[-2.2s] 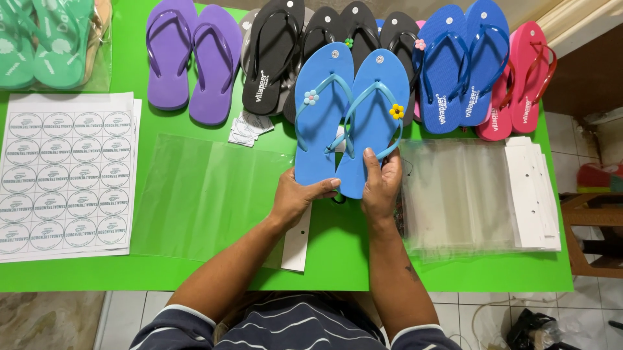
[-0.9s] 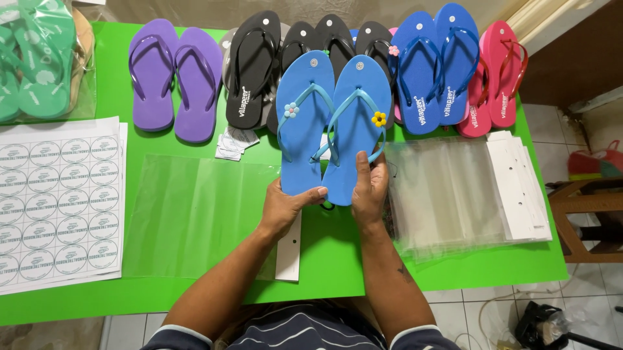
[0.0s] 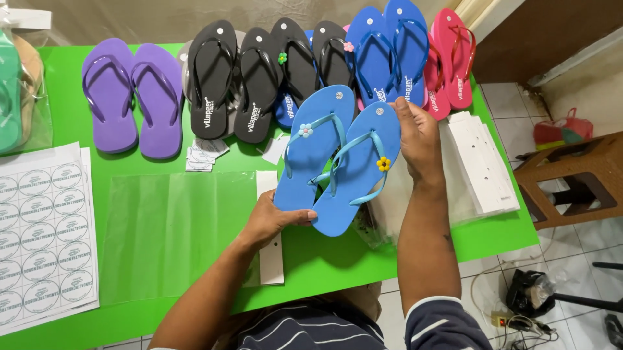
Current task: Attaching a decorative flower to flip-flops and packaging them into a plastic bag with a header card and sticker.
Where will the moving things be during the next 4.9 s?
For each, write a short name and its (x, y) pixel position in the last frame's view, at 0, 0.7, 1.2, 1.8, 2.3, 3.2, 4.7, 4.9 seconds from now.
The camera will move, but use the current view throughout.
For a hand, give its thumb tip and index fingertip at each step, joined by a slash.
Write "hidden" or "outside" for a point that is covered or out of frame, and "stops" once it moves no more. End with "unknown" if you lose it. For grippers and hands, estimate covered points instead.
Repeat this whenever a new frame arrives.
pair of light blue flip-flops with flowers: (338, 158) (338, 161) (337, 165) (331, 151) (332, 153) (345, 178) (399, 231) (396, 231)
left hand: (321, 216)/(311, 201) (321, 217)/(309, 204) (322, 219)/(310, 205) (316, 211)/(304, 197) (316, 213)/(304, 197) (313, 232)/(305, 215) (297, 232)/(256, 204) (280, 224)/(255, 198)
right hand: (400, 97)/(381, 115) (371, 98)/(375, 98) (342, 91)/(352, 103) (375, 80)/(378, 89) (368, 107)/(371, 109) (365, 128)/(363, 128) (445, 230)/(442, 217) (444, 230)/(446, 216)

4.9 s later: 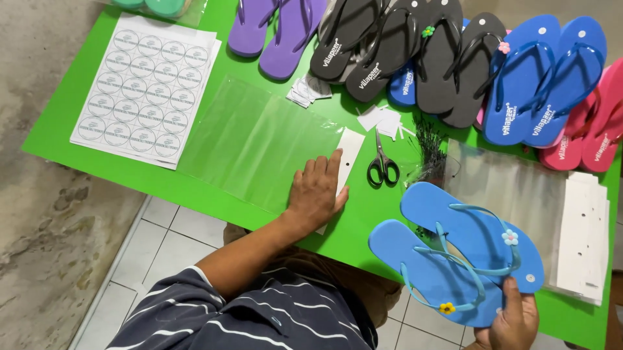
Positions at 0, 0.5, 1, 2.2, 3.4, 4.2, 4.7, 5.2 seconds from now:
pair of light blue flip-flops with flowers: (454, 253) (414, 224) (400, 212) (356, 206) (334, 203) (331, 204) (329, 201) (335, 200)
clear plastic bag with white header card: (271, 152) (270, 149) (269, 150) (276, 153) (272, 149) (275, 155) (285, 155) (288, 153)
left hand: (346, 188)/(338, 151) (338, 187)/(333, 156) (333, 184)/(335, 165) (338, 183)/(344, 167) (305, 225)/(317, 191) (338, 184)/(343, 147) (347, 187)/(374, 166) (330, 227)/(333, 189)
right hand: (512, 277)/(519, 266) (474, 233)/(475, 217) (455, 205)/(458, 205) (386, 236)/(428, 201) (368, 239)/(399, 206) (366, 235)/(381, 221) (365, 234)/(373, 219) (378, 227)/(383, 218)

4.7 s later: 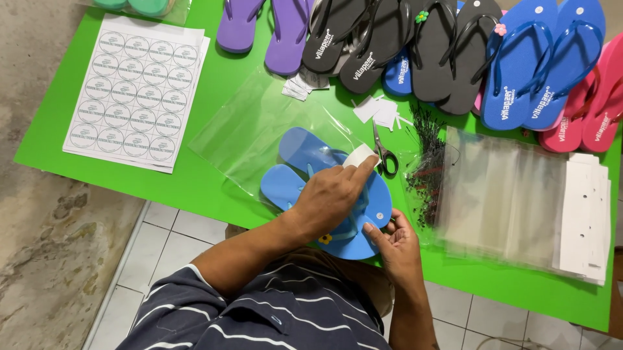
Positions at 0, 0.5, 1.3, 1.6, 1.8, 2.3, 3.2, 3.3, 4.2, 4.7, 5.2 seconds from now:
pair of light blue flip-flops with flowers: (329, 194) (336, 193) (334, 187) (322, 189) (321, 189) (318, 187) (317, 174) (318, 173) (317, 171) (315, 174) (300, 167)
clear plastic bag with white header card: (282, 151) (286, 149) (284, 147) (268, 161) (269, 159) (280, 162) (281, 148) (283, 147) (286, 154) (286, 157) (304, 178)
left hand: (346, 179)/(373, 156) (332, 220)/(333, 182) (313, 241)/(321, 208) (334, 231)/(338, 194) (334, 199)/(342, 155) (358, 202)/(371, 179) (301, 225)/(316, 195) (303, 228)/(318, 198) (322, 236)/(334, 207) (344, 206)/(365, 173) (367, 227)/(391, 203)
right hand: (368, 226)/(375, 210) (380, 218)/(384, 208) (370, 219)/(380, 205) (359, 217)/(370, 204) (359, 219)/(370, 204) (363, 213)/(375, 191) (344, 218)/(350, 198) (346, 217)/(353, 197) (347, 220)/(350, 202) (344, 219)/(348, 202) (343, 215)/(342, 208)

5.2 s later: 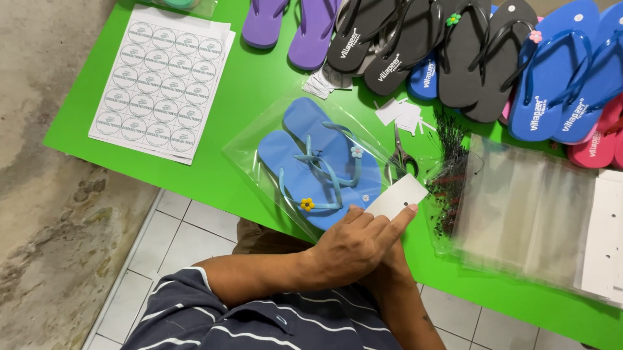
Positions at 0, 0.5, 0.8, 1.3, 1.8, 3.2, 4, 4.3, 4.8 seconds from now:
pair of light blue flip-flops with flowers: (318, 165) (312, 158) (319, 160) (315, 155) (320, 153) (314, 150) stops
clear plastic bag with white header card: (323, 177) (324, 175) (333, 171) (331, 165) (339, 158) (333, 152) (332, 153) (332, 154) (328, 157)
left hand: (385, 231)/(412, 209) (390, 218)/(390, 196) (275, 124)/(251, 114) (281, 122)/(264, 120) (280, 127)/(272, 130) (270, 127)/(270, 122) (268, 127)/(271, 121) (275, 130)/(273, 127) (261, 122)/(259, 120)
right hand: (359, 217)/(357, 210) (351, 193)/(351, 193) (362, 175)/(359, 175) (356, 179)/(355, 161) (375, 151)/(375, 142) (368, 169)/(373, 154) (376, 158)/(372, 153) (370, 160)/(368, 158) (387, 160)/(378, 153)

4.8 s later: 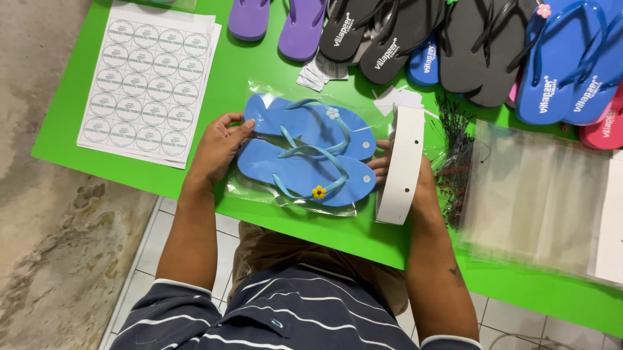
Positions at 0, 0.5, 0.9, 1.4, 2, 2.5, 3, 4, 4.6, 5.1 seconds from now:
pair of light blue flip-flops with flowers: (306, 150) (297, 157) stops
clear plastic bag with white header card: (325, 154) (314, 157) (312, 158) (314, 163) (313, 163) (313, 158) (316, 160) stops
left hand: (252, 122)/(251, 119) (232, 149)/(210, 123) (223, 209)/(213, 185) (222, 199)/(213, 182) (245, 90)/(242, 99) (240, 90)/(236, 100) (230, 158)/(222, 146) (236, 149)/(226, 147) (242, 151)/(221, 133) (251, 150)/(229, 129)
right hand: (387, 153)/(377, 146) (399, 145)/(389, 148) (395, 198)/(389, 199) (386, 217)/(387, 226) (408, 118)/(403, 131) (409, 118)/(403, 132) (409, 147)/(394, 135) (364, 177)/(364, 162) (358, 197)/(360, 171) (351, 186)/(363, 171)

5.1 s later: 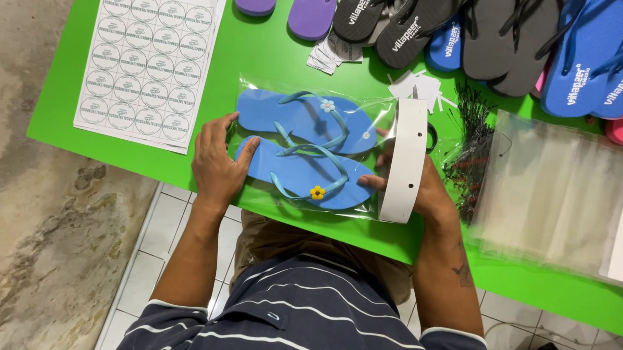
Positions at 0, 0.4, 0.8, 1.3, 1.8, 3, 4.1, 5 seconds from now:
left hand: (257, 137)/(235, 113) (261, 141)/(257, 116) (260, 140)/(259, 115) (225, 122)/(218, 107) (247, 122)/(236, 126) (269, 129)/(261, 95) (277, 130)/(265, 95) (344, 53)/(329, 75)
right hand: (363, 179)/(375, 164) (362, 183)/(370, 136) (358, 184)/(373, 129) (347, 192)/(360, 135) (371, 176)/(381, 142) (416, 108)/(408, 122) (375, 226)/(387, 234) (406, 229)/(402, 224)

